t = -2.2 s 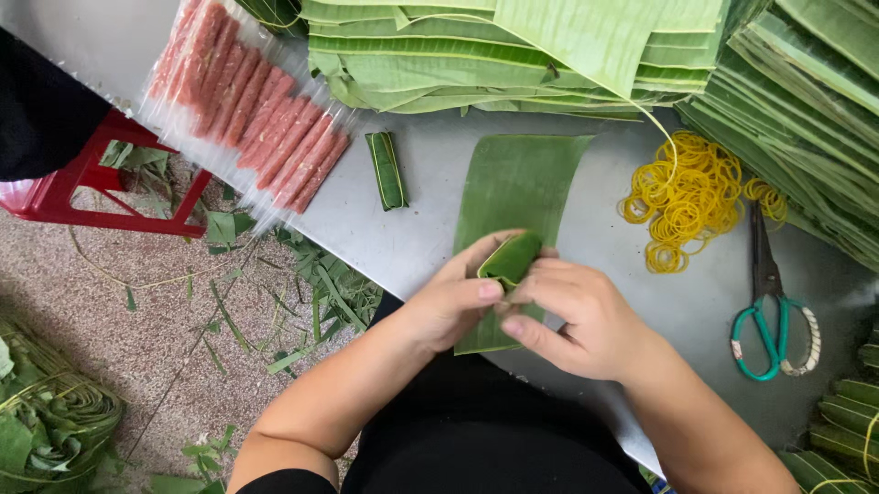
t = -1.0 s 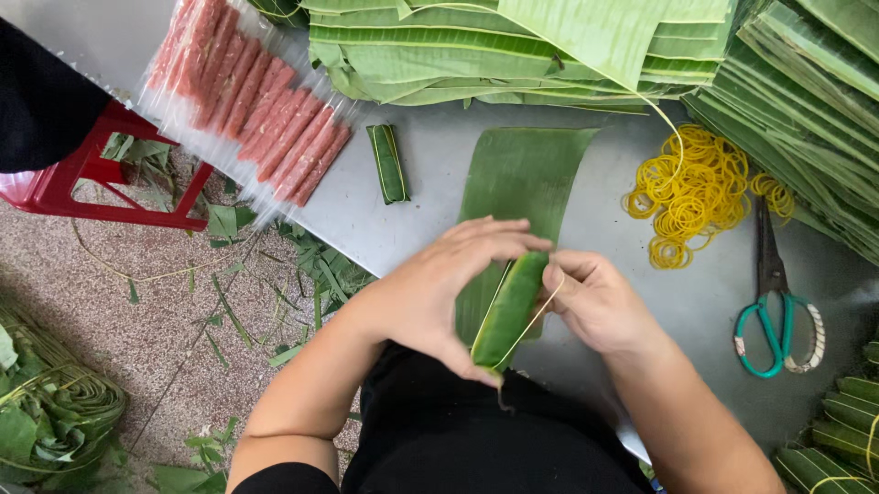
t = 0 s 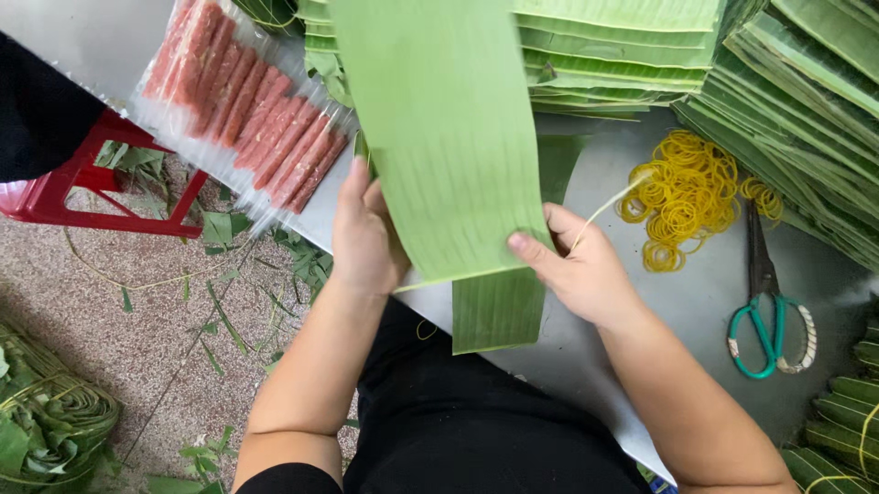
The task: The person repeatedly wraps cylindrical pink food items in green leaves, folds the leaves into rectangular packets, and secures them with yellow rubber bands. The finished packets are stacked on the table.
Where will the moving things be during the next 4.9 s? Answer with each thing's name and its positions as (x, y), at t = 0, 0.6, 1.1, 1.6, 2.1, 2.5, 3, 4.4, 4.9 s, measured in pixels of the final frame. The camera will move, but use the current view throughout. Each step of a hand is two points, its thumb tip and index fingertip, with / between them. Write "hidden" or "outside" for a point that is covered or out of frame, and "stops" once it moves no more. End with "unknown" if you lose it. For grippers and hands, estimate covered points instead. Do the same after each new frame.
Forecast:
light green banana leaf piece: (442, 137) (321, 146) (384, 197) (136, 249) (521, 277) (508, 299) (516, 308) (540, 238) (510, 244)
left hand: (362, 170)/(427, 154) (313, 153)/(339, 127) (369, 200)/(388, 174) (41, 247)/(53, 205) (501, 296)/(516, 278) (513, 270)/(531, 268) (512, 274)/(531, 273) (407, 295)/(413, 300) (436, 332)/(427, 322)
right hand: (516, 246)/(504, 224) (613, 316)/(607, 320) (499, 303)/(514, 307) (467, 330)/(455, 313) (545, 252)/(537, 224) (515, 351)/(517, 299) (563, 260)/(568, 260) (574, 247)/(562, 222) (498, 298)/(479, 274)

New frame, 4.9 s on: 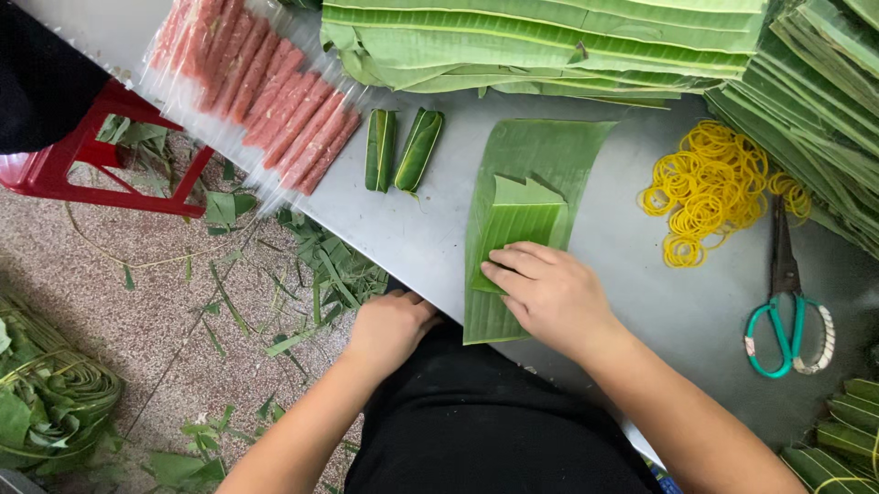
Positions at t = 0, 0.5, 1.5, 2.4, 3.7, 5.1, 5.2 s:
light green banana leaf piece: (519, 236) (518, 221) (525, 234) (527, 237) (527, 219) hidden hidden
dark green banana leaf wrapper: (533, 165) (533, 165) (533, 165) (533, 165) (533, 165) (522, 204) (524, 201)
pink meat stick in plastic: (330, 152) (330, 152) (340, 143) (519, 265) hidden hidden hidden
left hand: (438, 323)/(429, 312) (562, 335)/(581, 240) (331, 149)/(320, 132) (494, 266)/(486, 263) (505, 272)/(508, 247) (513, 260)/(514, 226) (511, 250)/(510, 206)
right hand: (503, 290)/(484, 266) (504, 297)/(493, 264) (487, 302)/(486, 268) (540, 275)/(556, 276) (534, 275)/(529, 247) (535, 281)/(546, 249) (529, 288)/(529, 255)

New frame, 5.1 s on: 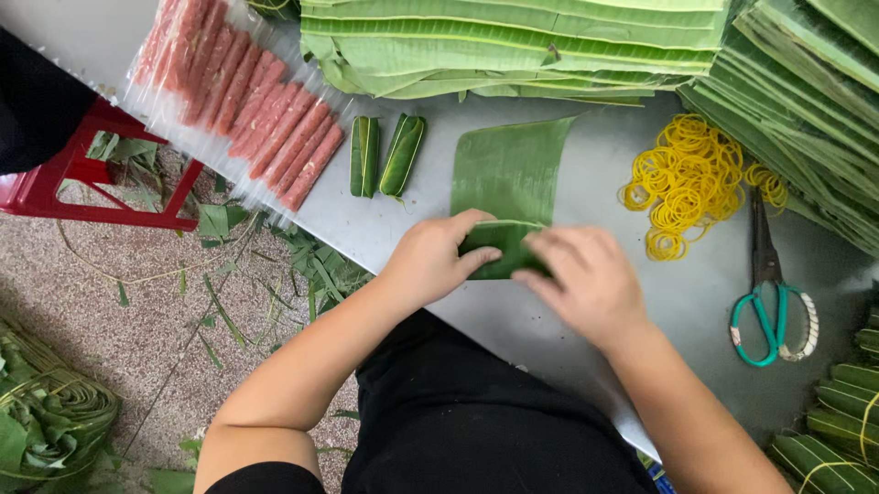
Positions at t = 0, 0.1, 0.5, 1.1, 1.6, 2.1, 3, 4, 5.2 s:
dark green banana leaf wrapper: (505, 203) (507, 200) (509, 221) (515, 197) (515, 187) (508, 226) (560, 240) hidden (562, 244)
left hand: (498, 259)/(498, 226) (495, 249)/(492, 206) (497, 294)/(502, 272) (499, 251)/(500, 224) (496, 230)/(494, 189) (506, 247)/(498, 202) (570, 270)/(579, 183) (568, 254)/(587, 261) (566, 299)/(558, 195)
right hand: (519, 279)/(528, 247) (515, 286)/(512, 254) (520, 300)/(518, 271) (519, 257)/(516, 231) (525, 240)/(515, 196) (527, 244)/(529, 197) (554, 288)/(582, 210) (572, 259)/(587, 240) (667, 197)/(675, 181)

